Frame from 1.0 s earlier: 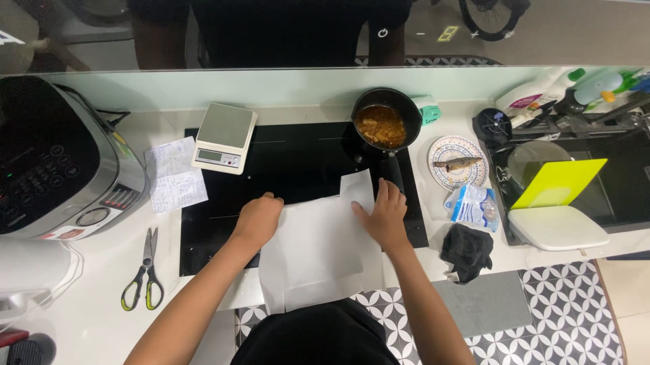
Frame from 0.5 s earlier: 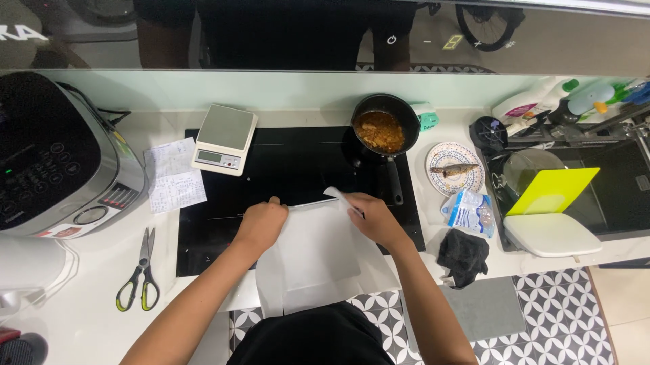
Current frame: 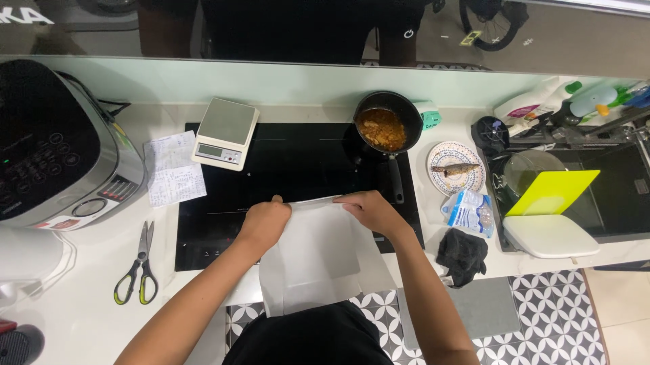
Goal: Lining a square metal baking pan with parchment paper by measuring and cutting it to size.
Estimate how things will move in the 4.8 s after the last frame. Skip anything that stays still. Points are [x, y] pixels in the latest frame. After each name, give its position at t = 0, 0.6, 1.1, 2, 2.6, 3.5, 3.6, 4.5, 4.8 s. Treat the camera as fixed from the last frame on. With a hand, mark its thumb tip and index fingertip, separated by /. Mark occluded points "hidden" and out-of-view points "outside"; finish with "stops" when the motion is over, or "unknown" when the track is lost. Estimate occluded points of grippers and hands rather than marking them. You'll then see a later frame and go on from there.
white parchment paper sheet: [319, 247] [313, 252] [310, 244] [303, 236] stops
square metal baking pan: [317, 243] [312, 247] [307, 241] [303, 239] stops
left hand: [269, 220]/[274, 219] [272, 215]/[277, 211] [270, 218]/[271, 212] [275, 293]/[281, 282] [296, 295]/[294, 276] [326, 261]/[317, 264] [323, 258]/[317, 260] [328, 267]/[333, 262] [320, 267]/[322, 264]
right hand: [342, 208]/[335, 201] [314, 229]/[309, 197] [306, 309]/[287, 278] [296, 267]/[297, 262] [314, 289]/[303, 277] [359, 253]/[350, 248] [364, 261]/[350, 256] [354, 267]/[346, 265] [341, 279]/[343, 273]

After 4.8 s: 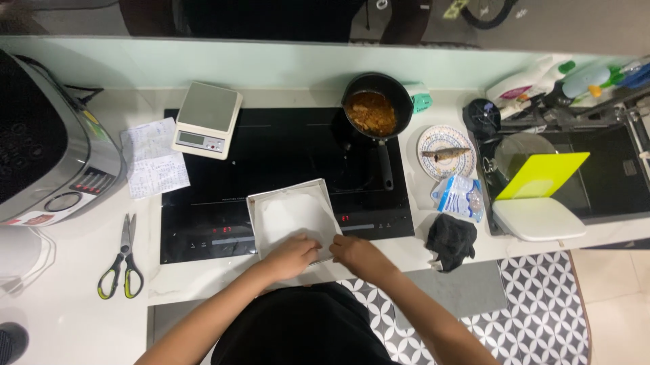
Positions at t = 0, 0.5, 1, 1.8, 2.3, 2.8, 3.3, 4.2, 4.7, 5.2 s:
white parchment paper sheet: [295, 220] [291, 224] [292, 227] [288, 228] [284, 211] [282, 213] [283, 219] [284, 220] [288, 209] [285, 213]
square metal baking pan: [295, 223] [291, 226] [292, 228] [288, 230] [284, 212] [283, 213] [283, 219] [285, 219] stops
left hand: [314, 251]/[316, 248] [268, 259]/[272, 208] [264, 258]/[271, 207] [258, 256]/[265, 223] [263, 234]/[265, 216] [256, 264]/[255, 259] [249, 195]/[254, 187] [255, 197]/[257, 191] [278, 202]/[272, 176] [261, 267]/[257, 261]
right hand: [335, 262]/[336, 256] [318, 232]/[309, 205] [325, 248]/[308, 203] [330, 243]/[313, 219] [301, 226]/[295, 191] [277, 212]/[280, 204] [265, 188]/[262, 190] [278, 183]/[270, 189] [285, 241]/[286, 241] [308, 266]/[317, 245]

